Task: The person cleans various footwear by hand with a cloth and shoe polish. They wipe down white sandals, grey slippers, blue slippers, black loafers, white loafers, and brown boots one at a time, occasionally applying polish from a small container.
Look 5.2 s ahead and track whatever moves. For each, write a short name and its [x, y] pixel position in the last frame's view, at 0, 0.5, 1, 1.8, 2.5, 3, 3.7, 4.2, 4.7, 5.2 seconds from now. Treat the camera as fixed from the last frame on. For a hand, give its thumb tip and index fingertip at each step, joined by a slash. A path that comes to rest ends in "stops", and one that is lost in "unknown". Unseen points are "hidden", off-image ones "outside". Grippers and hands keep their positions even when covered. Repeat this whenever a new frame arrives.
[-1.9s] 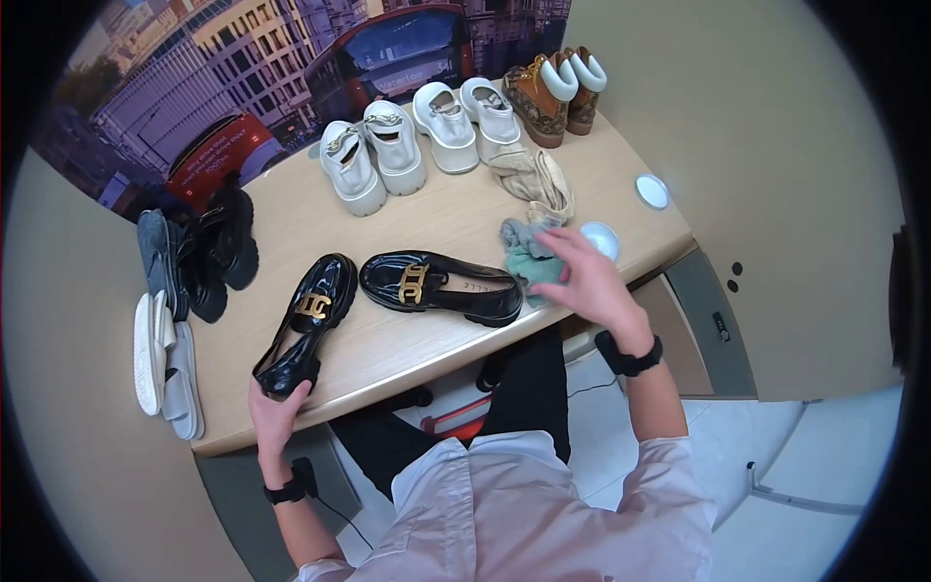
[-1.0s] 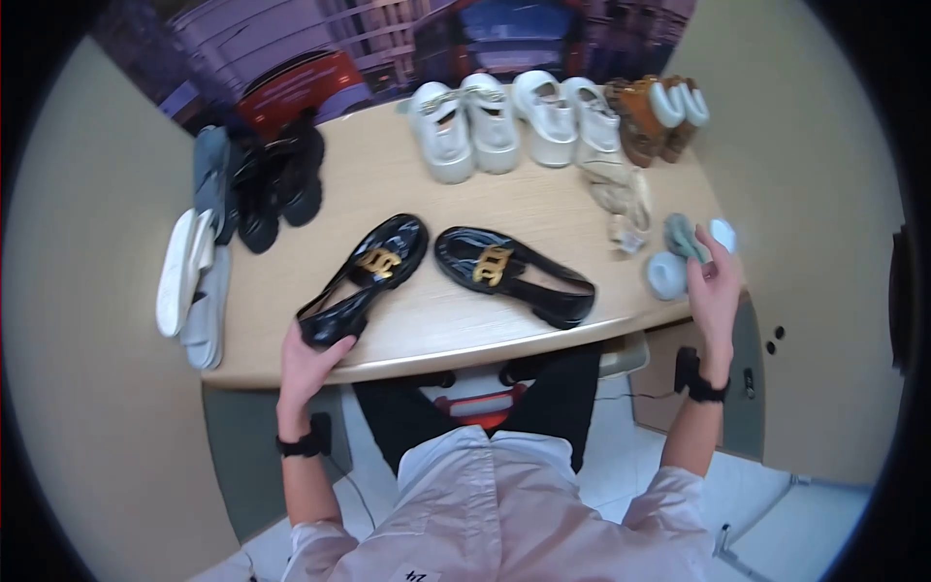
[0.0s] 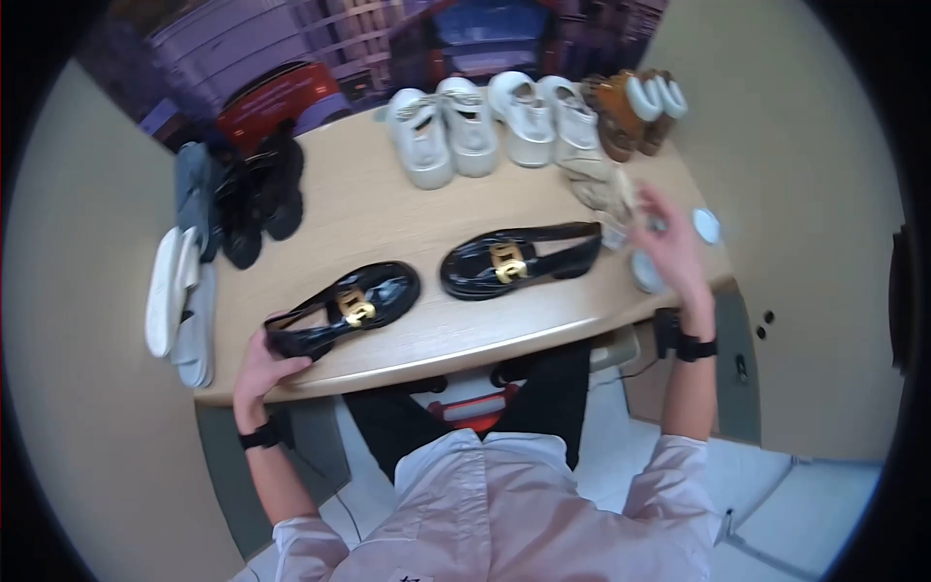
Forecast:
beige cloth: [605, 194] [594, 179] [579, 181] [416, 262] [383, 322] [453, 262] [369, 345] [296, 369] [367, 227] [400, 304]
left hand: [312, 365]/[297, 313] [313, 369]/[298, 316] [313, 367]/[299, 318] [314, 368]/[299, 326] [318, 371]/[306, 342] [327, 372]/[310, 350] [345, 382]/[317, 350] [324, 374]/[312, 351] [325, 382]/[295, 333] [298, 336]/[277, 313]
right hand: [629, 228]/[642, 186] [608, 200]/[616, 165] [592, 213]/[598, 172] [450, 261]/[418, 231] [387, 365]/[388, 305] [439, 289]/[438, 262] [364, 374]/[363, 334] [310, 413]/[288, 370] [402, 237]/[369, 204] [417, 309]/[402, 285]

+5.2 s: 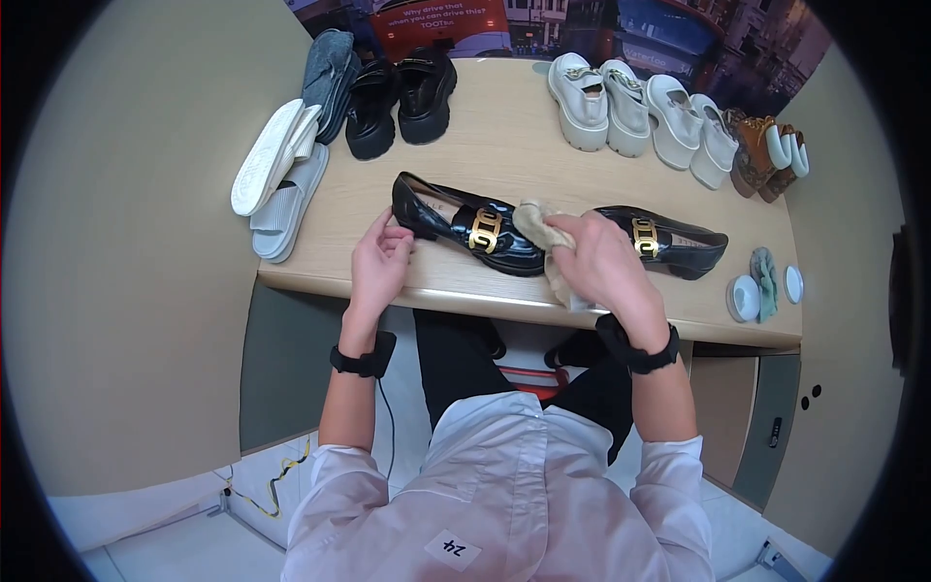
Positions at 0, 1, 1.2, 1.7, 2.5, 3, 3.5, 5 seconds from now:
black loafer with gold buckle: [468, 226] [484, 210] [482, 213] [480, 218] [479, 219] [474, 203] [464, 225] [470, 206]
beige cloth: [547, 240] [499, 260] [510, 237] [508, 176] [513, 223] [628, 268] [669, 296] [684, 259]
left hand: [411, 240]/[394, 211] [499, 292]/[452, 244] [495, 287]/[453, 246] [494, 289]/[446, 244] [492, 288]/[451, 243] [477, 271]/[435, 227] [404, 272]/[415, 200] [610, 304]/[603, 241]
right hand: [566, 250]/[553, 223] [505, 297]/[496, 268] [530, 259]/[516, 235] [524, 198]/[517, 178] [510, 242]/[505, 230] [642, 248]/[632, 229] [686, 285]/[673, 264] [675, 276]/[680, 258]

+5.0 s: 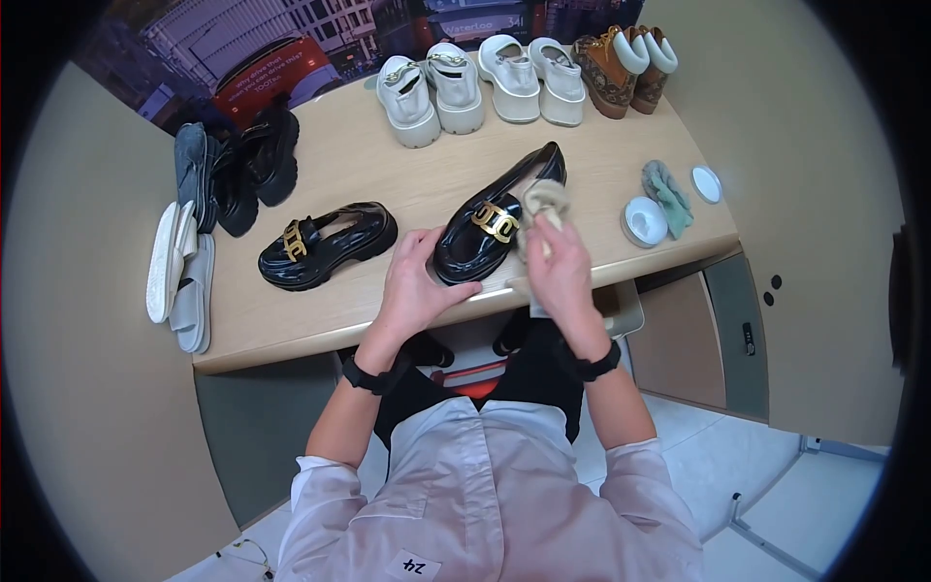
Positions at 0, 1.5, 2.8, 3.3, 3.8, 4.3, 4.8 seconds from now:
black loafer with gold buckle: [495, 215] [466, 244] [499, 217] [504, 212] [487, 219] [485, 212] [478, 206]
beige cloth: [541, 211] [444, 200] [595, 192] [593, 263] [561, 275] [508, 239] [486, 253]
left hand: [476, 288]/[447, 229] [472, 284]/[441, 234] [451, 278]/[415, 233] [458, 226]/[432, 187] [463, 302]/[429, 243] [499, 285]/[465, 248] [478, 287]/[441, 240]
right hand: [536, 233]/[539, 212] [456, 209]/[462, 202] [589, 158]/[577, 154] [600, 249]/[592, 231] [572, 262]/[573, 243] [517, 270]/[512, 251] [505, 287]/[492, 261]

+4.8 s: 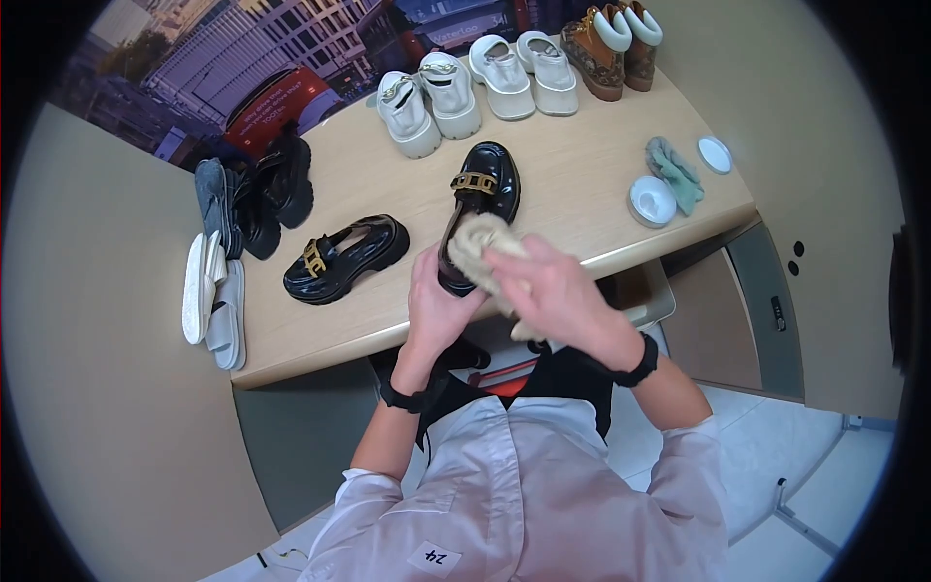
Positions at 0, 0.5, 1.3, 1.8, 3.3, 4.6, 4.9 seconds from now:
black loafer with gold buckle: [479, 207] [474, 215] [469, 225] [468, 220] [452, 226] [460, 224] [441, 228]
beige cloth: [484, 250] [510, 179] [471, 142] [470, 152] [420, 191] [562, 123] [398, 162]
left hand: [488, 284]/[448, 243] [481, 275]/[444, 252] [474, 284]/[431, 251] [473, 282]/[434, 249] [470, 284]/[430, 247] [473, 285]/[428, 249] [469, 289]/[413, 239]
right hand: [506, 282]/[490, 257] [524, 200]/[520, 192] [512, 167]/[511, 168] [525, 156]/[511, 144] [563, 171]/[561, 121] [609, 142]/[601, 122] [547, 176]/[520, 111]

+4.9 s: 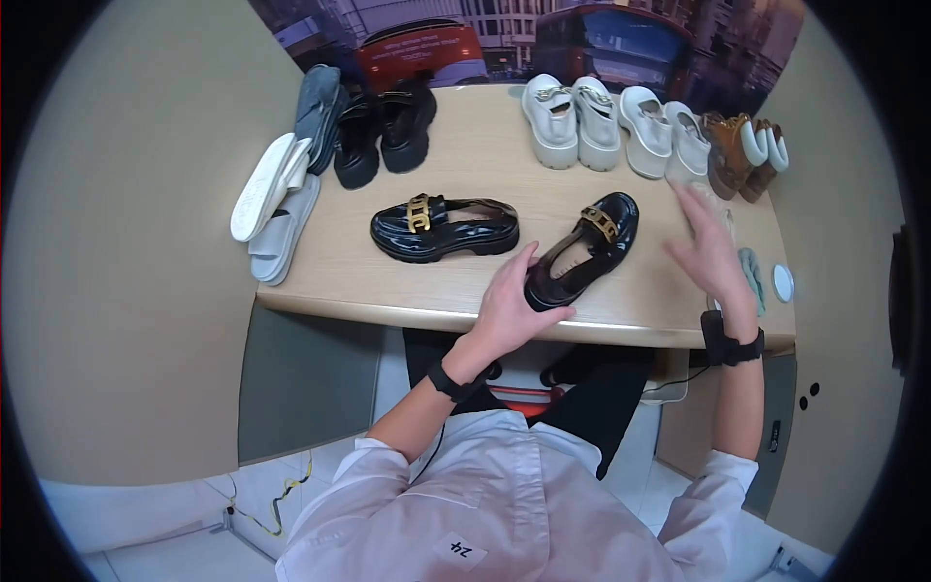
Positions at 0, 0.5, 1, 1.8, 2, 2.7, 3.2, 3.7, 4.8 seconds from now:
black loafer with gold buckle: [444, 228] [444, 228] [444, 228] [444, 228] [444, 228] [447, 233] [470, 240] [496, 242] [500, 233]
black loafer with gold buckle: [583, 250] [586, 248] [587, 248] [604, 252] [605, 252] [639, 241] [625, 229] stops
left hand: [565, 311]/[532, 243] [351, 258]/[341, 250] [428, 254]/[422, 237] [419, 248]/[418, 243] [376, 244]/[359, 227] [403, 277]/[382, 219] [470, 312]/[425, 283] [492, 329]/[458, 293] [487, 326]/[467, 331]
right hand: [670, 245]/[676, 181] [555, 297]/[589, 243] [555, 291]/[565, 266] [590, 314]/[625, 278] [597, 303]/[626, 277] [702, 271]/[706, 229] [685, 234]/[683, 185] [673, 232]/[678, 180] [727, 324]/[752, 264]

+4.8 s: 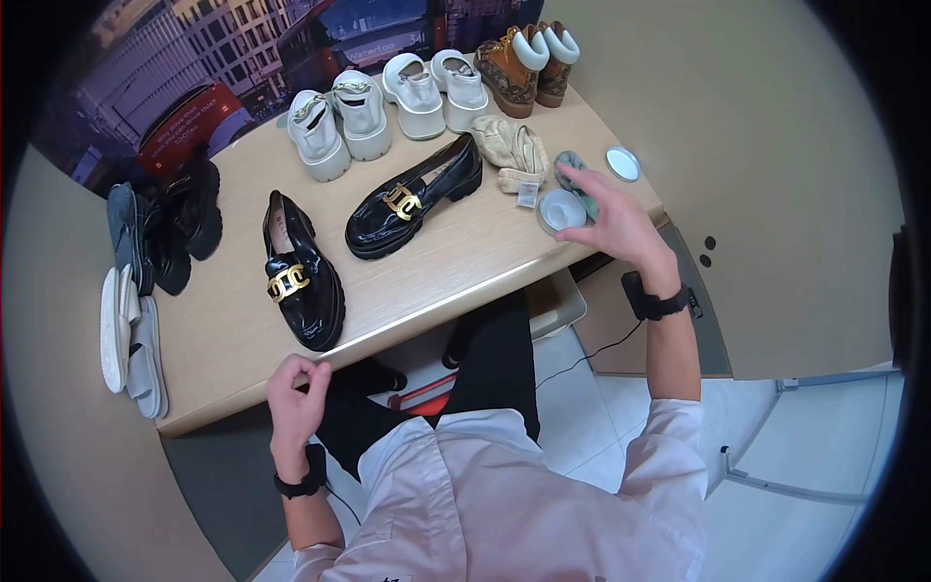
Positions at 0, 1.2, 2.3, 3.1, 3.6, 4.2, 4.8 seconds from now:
green-grey cloth: [572, 172] [572, 172] [582, 224] [396, 359] [404, 379] [404, 403] [586, 295]
small round shoe polish jar: [561, 212] [362, 364] [378, 372] [358, 364] [360, 366] [357, 375] [443, 325]
left hand: [325, 364]/[313, 378] [329, 355]/[382, 326] [321, 352]/[400, 335] [311, 360]/[372, 321] [324, 362]/[369, 321] [336, 388]/[362, 329] [468, 361]/[436, 288]
right hand: [564, 237]/[563, 166] [385, 403]/[323, 329] [594, 197]/[567, 203] [410, 382]/[374, 346] [417, 396]/[379, 356] [389, 411]/[381, 396] [596, 272]/[578, 269]

